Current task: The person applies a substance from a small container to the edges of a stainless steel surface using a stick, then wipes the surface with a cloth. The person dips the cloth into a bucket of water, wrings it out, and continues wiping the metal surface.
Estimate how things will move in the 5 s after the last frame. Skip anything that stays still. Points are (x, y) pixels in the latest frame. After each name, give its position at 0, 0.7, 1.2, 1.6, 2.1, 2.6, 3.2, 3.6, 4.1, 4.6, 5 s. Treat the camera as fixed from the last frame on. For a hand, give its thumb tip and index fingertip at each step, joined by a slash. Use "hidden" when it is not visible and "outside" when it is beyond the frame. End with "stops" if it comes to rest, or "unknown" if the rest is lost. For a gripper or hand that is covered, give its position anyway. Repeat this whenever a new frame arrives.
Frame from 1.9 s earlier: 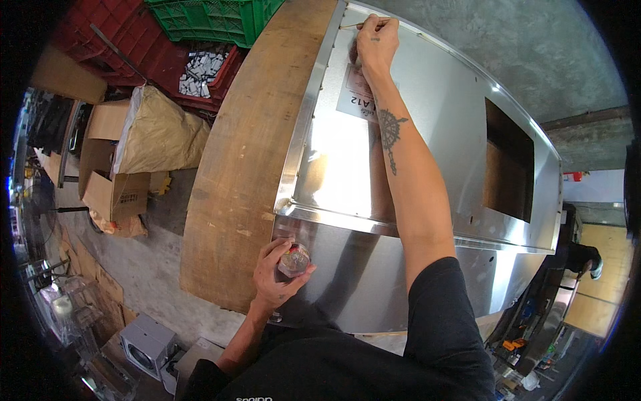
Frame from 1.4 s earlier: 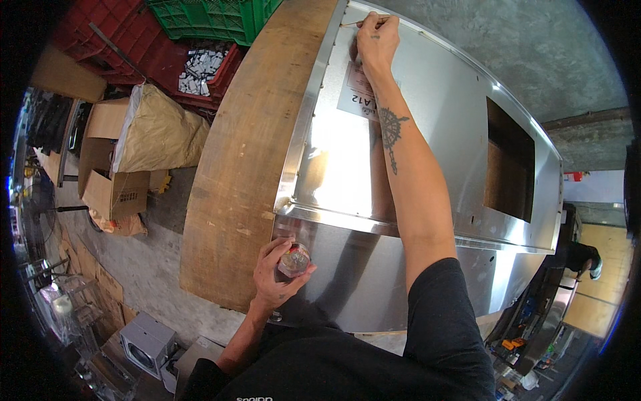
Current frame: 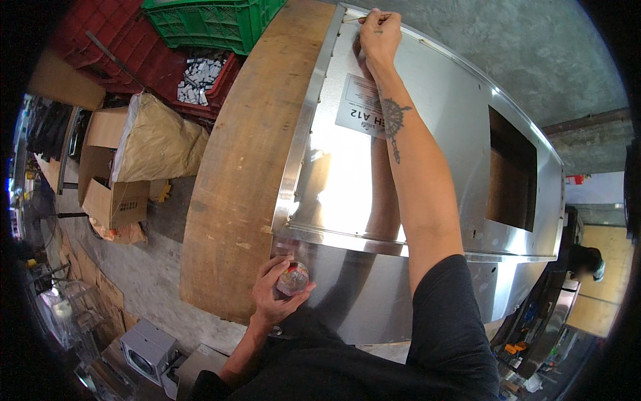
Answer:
small clear plastic container: (292, 279) (291, 278) (290, 279) (294, 276) (302, 266) (302, 263) (298, 267) (298, 273) (298, 280) stops
thin wooden stick: (362, 19) (361, 19) (357, 19) (383, 19) (376, 238) (314, 273) (377, 102) (374, 10) outside stops
left hand: (310, 287)/(287, 262) (310, 286)/(286, 262) (310, 286)/(285, 261) (310, 283)/(288, 260) (316, 272)/(295, 247) (312, 271)/(292, 246) (313, 272)/(291, 249) (314, 282)/(291, 257) (317, 290)/(291, 266) stops
right hand: (372, 8)/(375, 17) (371, 9)/(374, 16) (370, 8)/(374, 16) (399, 11)/(397, 20) (395, 246)/(396, 240) (311, 278)/(314, 278) (402, 96)/(396, 108) (387, 2)/(384, 10) outside stops

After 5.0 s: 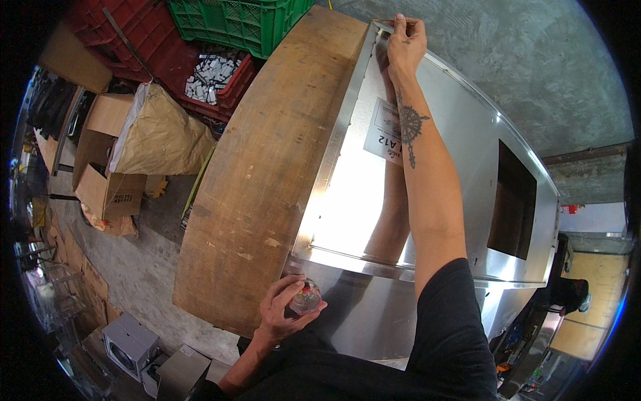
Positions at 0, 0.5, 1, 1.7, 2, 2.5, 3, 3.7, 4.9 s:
small clear plastic container: (304, 297) (305, 296) (306, 295) (311, 288) (314, 282) (309, 285) (304, 291) stops
thin wooden stick: (392, 21) (391, 21) (400, 24) (330, 312) (325, 291) (411, 181) (400, 32) stops
left hand: (322, 307)/(300, 284) (322, 307)/(300, 283) (322, 304)/(300, 281) (322, 294)/(304, 270) (321, 290)/(305, 267) (322, 291)/(304, 268) (318, 300)/(301, 276) stops
right hand: (399, 14)/(397, 22) (400, 15)/(396, 23) (409, 18)/(404, 25) (332, 312)/(337, 312) (325, 297)/(329, 295) (437, 183)/(425, 185) (414, 26)/(409, 33) (408, 25)/(404, 32) (408, 25)/(404, 34)

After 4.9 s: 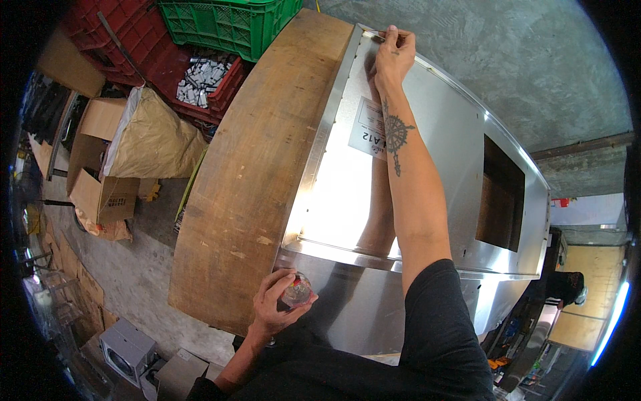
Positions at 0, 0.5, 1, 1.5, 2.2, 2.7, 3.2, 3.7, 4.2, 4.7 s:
small clear plastic container: (295, 290) (296, 290) (296, 291) (296, 290) (295, 290) (295, 290) (295, 291) (294, 290) (294, 279) (287, 255)
thin wooden stick: (383, 34) (383, 34) (382, 34) (381, 36) (380, 36) (379, 37) (379, 36) (377, 35) (427, 91) (419, 344)
left hand: (312, 299)/(291, 275) (312, 300)/(291, 275) (312, 300)/(291, 275) (312, 300)/(291, 276) (311, 298)/(291, 276) (312, 299)/(291, 276) (311, 299)/(291, 275) (310, 298)/(290, 275) (308, 284)/(289, 262) (303, 265)/(289, 239)
right hand: (393, 26)/(389, 35) (394, 27)/(390, 35) (393, 27)/(388, 35) (394, 27)/(391, 36) (390, 29)/(388, 38) (390, 28)/(387, 37) (391, 29)/(389, 38) (391, 28)/(389, 37) (447, 91)/(435, 99) (435, 348)/(426, 346)

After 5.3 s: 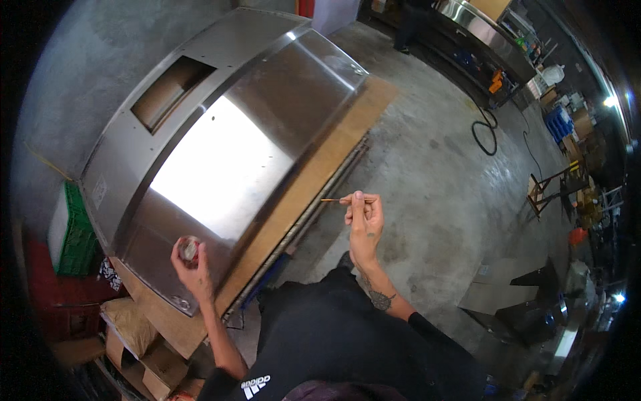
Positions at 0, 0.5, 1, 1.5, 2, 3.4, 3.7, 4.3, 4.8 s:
small clear plastic container: (189, 251) (388, 141) (435, 79) (435, 52) (420, 36) (355, 38) (350, 37) stops
thin wooden stick: (342, 199) (447, 160) (458, 77) (441, 45) (418, 29) (286, 21) stops
left hand: (199, 245)/(181, 238) (401, 150)/(386, 131) (443, 87)/(435, 71) (440, 59)/(432, 44) (425, 42)/(413, 29) (352, 34)/(348, 40) (347, 32)/(344, 39) stops
right hand: (360, 194)/(356, 199) (460, 158)/(455, 162) (461, 77)/(463, 77) (441, 46)/(443, 45) (420, 30)/(420, 29) (281, 17)/(283, 23) stops

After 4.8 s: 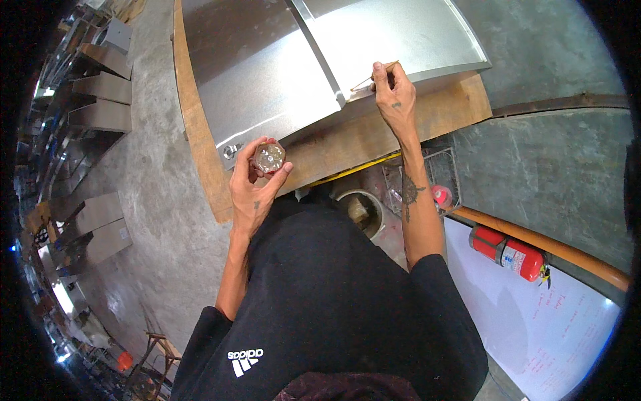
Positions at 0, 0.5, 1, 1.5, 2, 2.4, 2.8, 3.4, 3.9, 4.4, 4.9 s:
small clear plastic container: (268, 156) (268, 158) (270, 157) (273, 156) (274, 156) (275, 156) (276, 155) (272, 136) (270, 128) (283, 110) (296, 107)
thin wooden stick: (372, 77) (372, 77) (374, 79) (369, 86) (368, 86) (367, 86) (368, 86) (304, 127) (292, 123) (394, 63) (384, 84)
left hand: (288, 166)/(266, 139) (287, 168)/(265, 140) (291, 167)/(267, 139) (291, 166)/(269, 138) (293, 166)/(270, 138) (293, 165)/(270, 138) (294, 165)/(272, 137) (288, 150)/(268, 112) (281, 145)/(268, 103) (298, 121)/(283, 91) (310, 119)/(295, 91)
right hand: (374, 64)/(376, 78) (375, 64)/(376, 79) (377, 65)/(376, 81) (370, 73)/(371, 83) (369, 73)/(370, 85) (367, 74)/(369, 84) (372, 73)/(370, 84) (299, 125)/(305, 120) (284, 124)/(290, 117) (400, 52)/(397, 63) (387, 70)/(387, 81)

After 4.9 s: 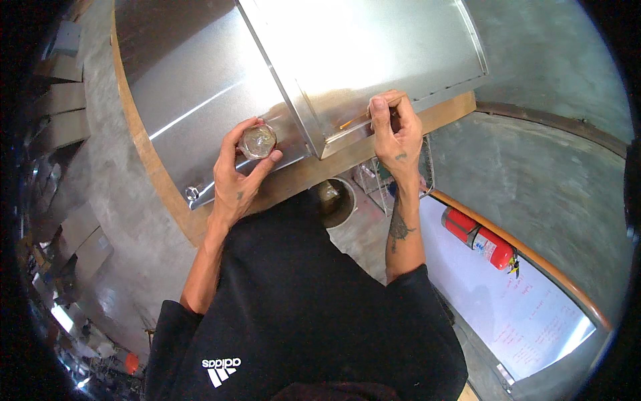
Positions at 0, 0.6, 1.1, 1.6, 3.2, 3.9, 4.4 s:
thin wooden stick: (367, 114) (345, 123) (343, 124) (344, 124) (371, 117) stops
right hand: (372, 98)/(371, 108) (346, 109)/(351, 117) (340, 110)/(348, 117) (346, 109)/(351, 116) (376, 100)/(378, 112) stops

